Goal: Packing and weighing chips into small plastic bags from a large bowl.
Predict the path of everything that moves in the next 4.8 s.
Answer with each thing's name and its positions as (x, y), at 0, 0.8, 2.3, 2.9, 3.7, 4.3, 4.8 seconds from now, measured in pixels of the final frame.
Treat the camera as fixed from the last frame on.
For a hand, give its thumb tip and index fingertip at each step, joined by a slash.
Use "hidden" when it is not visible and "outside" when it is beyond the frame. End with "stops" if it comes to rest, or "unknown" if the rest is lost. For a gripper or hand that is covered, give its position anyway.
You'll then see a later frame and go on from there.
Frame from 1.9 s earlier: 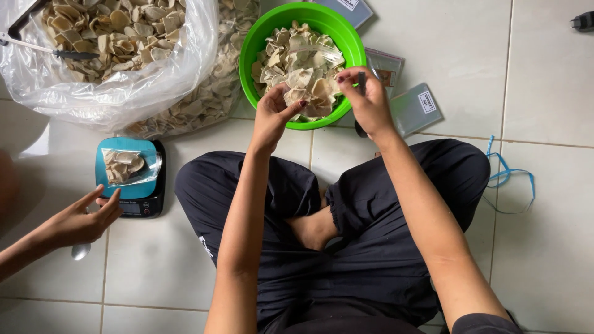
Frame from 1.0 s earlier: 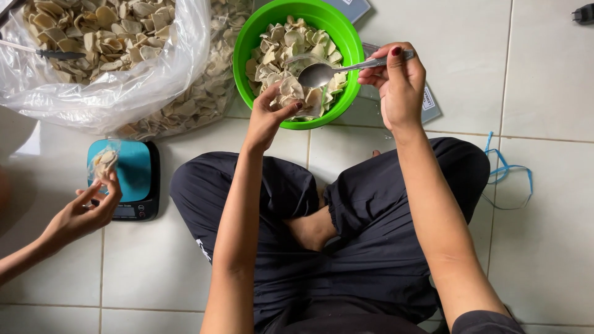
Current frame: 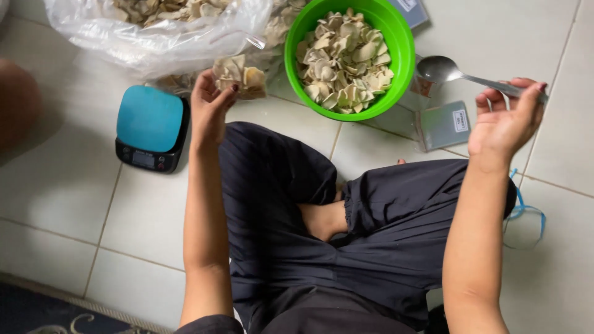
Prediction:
small clear bag of chips: (239, 77) (143, 122) (127, 132) (127, 132) (153, 116) (145, 109) (273, 96)
metal spoon: (469, 78) (451, 105) (452, 108) (451, 108) (444, 118) (436, 116) (390, 71)
left hand: (234, 87)/(225, 74) (145, 123)/(139, 118) (252, 162)/(251, 155) (234, 158)/(234, 152) (178, 118)/(132, 120) (156, 105)/(129, 109) (259, 87)/(261, 67)
right hand: (541, 84)/(517, 85) (494, 119)/(488, 113) (492, 124)/(489, 117) (492, 123)/(487, 115) (498, 124)/(483, 124) (495, 120)/(476, 121) (419, 74)/(409, 73)

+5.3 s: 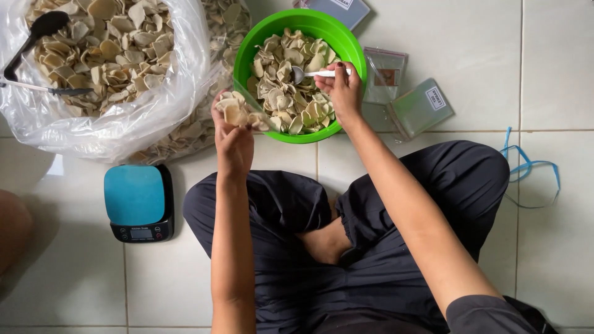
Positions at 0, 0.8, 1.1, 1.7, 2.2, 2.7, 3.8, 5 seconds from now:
small clear bag of chips: (239, 111) (262, 100) (280, 101) (275, 102) (164, 159) (189, 150) (130, 193) (120, 206)
metal spoon: (316, 73) (339, 64) (345, 55) (336, 60) (347, 63) (353, 77) (355, 99) (359, 105)
left hand: (248, 128)/(226, 93) (281, 111)/(256, 90) (297, 115)/(274, 87) (286, 117)/(267, 85) (186, 167)/(149, 147) (216, 154)/(170, 135) (129, 215)/(114, 183) (262, 171)/(260, 158)
right hand: (338, 64)/(330, 68) (370, 56)/(360, 58) (388, 40)/(373, 45) (386, 48)/(375, 50) (404, 47)/(391, 54) (407, 63)/(396, 70) (400, 90)/(391, 94) (403, 97)/(393, 102)

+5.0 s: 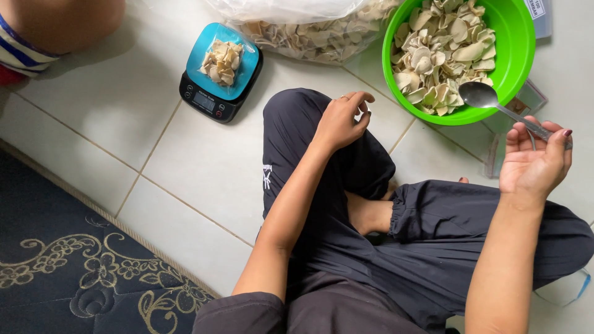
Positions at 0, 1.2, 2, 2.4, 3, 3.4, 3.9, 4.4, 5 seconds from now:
small clear bag of chips: (223, 60) (228, 60) (242, 47) (410, 45) (440, 45) (441, 48) (453, 52) (467, 59) (489, 55)
metal spoon: (506, 111) (513, 124) (513, 120) (508, 90) (487, 47) (456, 47) (475, 54) (560, 51) outside
left hand: (364, 115)/(371, 103) (220, 73)/(207, 44) (244, 62)/(219, 40) (398, 62)/(389, 26) (421, 63)/(421, 28) (417, 66)/(418, 36) (429, 70)/(427, 35) (449, 79)/(452, 36) (464, 83)/(472, 44)
right hand: (565, 129)/(545, 127) (569, 143)/(552, 141) (568, 137)/(550, 135) (545, 102)/(530, 97) (506, 57)/(497, 53) (475, 54)/(467, 49) (502, 68)/(494, 63) outside outside

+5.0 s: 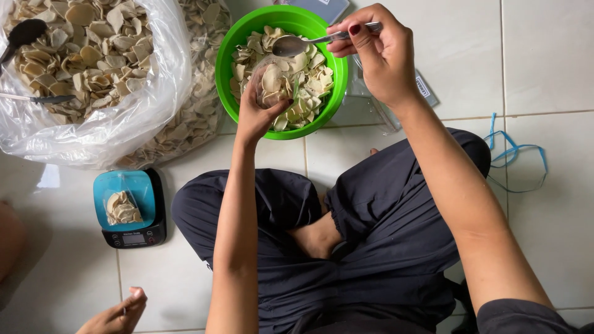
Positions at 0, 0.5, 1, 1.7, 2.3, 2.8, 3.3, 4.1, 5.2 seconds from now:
small clear bag of chips: (275, 82) (270, 80) (275, 83) (297, 79) (305, 83) (305, 92) (306, 100) (275, 113) (273, 105)
metal spoon: (317, 40) (331, 48) (319, 81) hidden hidden hidden hidden (316, 87) (316, 87)
left hand: (292, 98)/(276, 68) (287, 95)/(274, 68) (292, 97)/(276, 69) (286, 99)/(273, 94) (306, 112)/(280, 72) (312, 114)/(299, 83) (312, 117)/(298, 85) (290, 130)/(271, 108) (277, 118)/(265, 98)
right hand: (351, 26)/(342, 29) (362, 39)/(353, 43) (337, 88)/(344, 82) (320, 67)/(318, 64) (330, 68)/(327, 65) (320, 82)/(326, 65) (312, 88)/(312, 70) (337, 36)/(328, 18) (326, 16)/(335, 4)

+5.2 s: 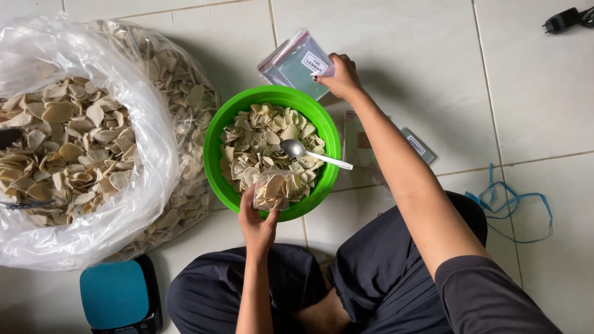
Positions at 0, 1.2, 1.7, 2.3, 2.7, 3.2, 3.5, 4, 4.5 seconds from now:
small clear bag of chips: (271, 190) (261, 203) (263, 220) (263, 223) (261, 224) (266, 220) (266, 217) (267, 222) (269, 227)
bluish pack of plastic bags with white label: (300, 66) (442, 141) (407, 150) (470, 181) (499, 220) (470, 204) stops
grey-green pack of plastic bags with white label: (416, 150) (416, 150) (416, 150) (416, 150) (416, 150) (432, 193) stops
pack of plastic bags with red label: (360, 137) (360, 137) (360, 137) (360, 137) (360, 137) (360, 137) (368, 155) (423, 135) (497, 222)
left hand: (277, 203)/(262, 184) (276, 215)/(253, 198) (282, 233)/(254, 218) (282, 234)/(254, 218) (281, 236)/(253, 222) (286, 231)/(259, 215) (283, 230)/(256, 214) (281, 235)/(256, 218) (288, 239)/(260, 222)
right hand: (316, 79)/(325, 66) (439, 155)/(456, 142) (409, 167)/(439, 148) (468, 203)/(485, 197) (485, 231)/(505, 235) (416, 159)/(428, 157) (372, 154)/(381, 125) (418, 123)/(435, 113) (478, 226)/(479, 214)

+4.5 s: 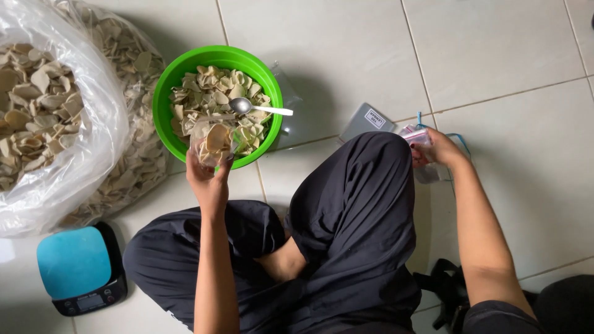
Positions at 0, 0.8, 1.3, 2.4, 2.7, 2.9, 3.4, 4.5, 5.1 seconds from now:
small clear bag of chips: (215, 142) (245, 126) (261, 2) (287, 31) (297, 37) (297, 39) (289, 29) (294, 27) (290, 23)
left hand: (233, 152)/(206, 137) (260, 143)/(228, 114) (191, 151)/(160, 149) (195, 160)/(176, 151) (194, 159)/(174, 148) (195, 159)/(177, 150) (196, 162)/(180, 154) (199, 164)/(180, 157) (199, 159)/(170, 146)
right hand: (406, 152)/(408, 144) (252, 140)/(242, 102) (267, 8)/outside (295, 25)/(299, 18) (303, 35)/(307, 33) (302, 36)/(306, 30) (297, 22)/(301, 20) (310, 16)/(316, 20) (300, 77)/(306, 76)

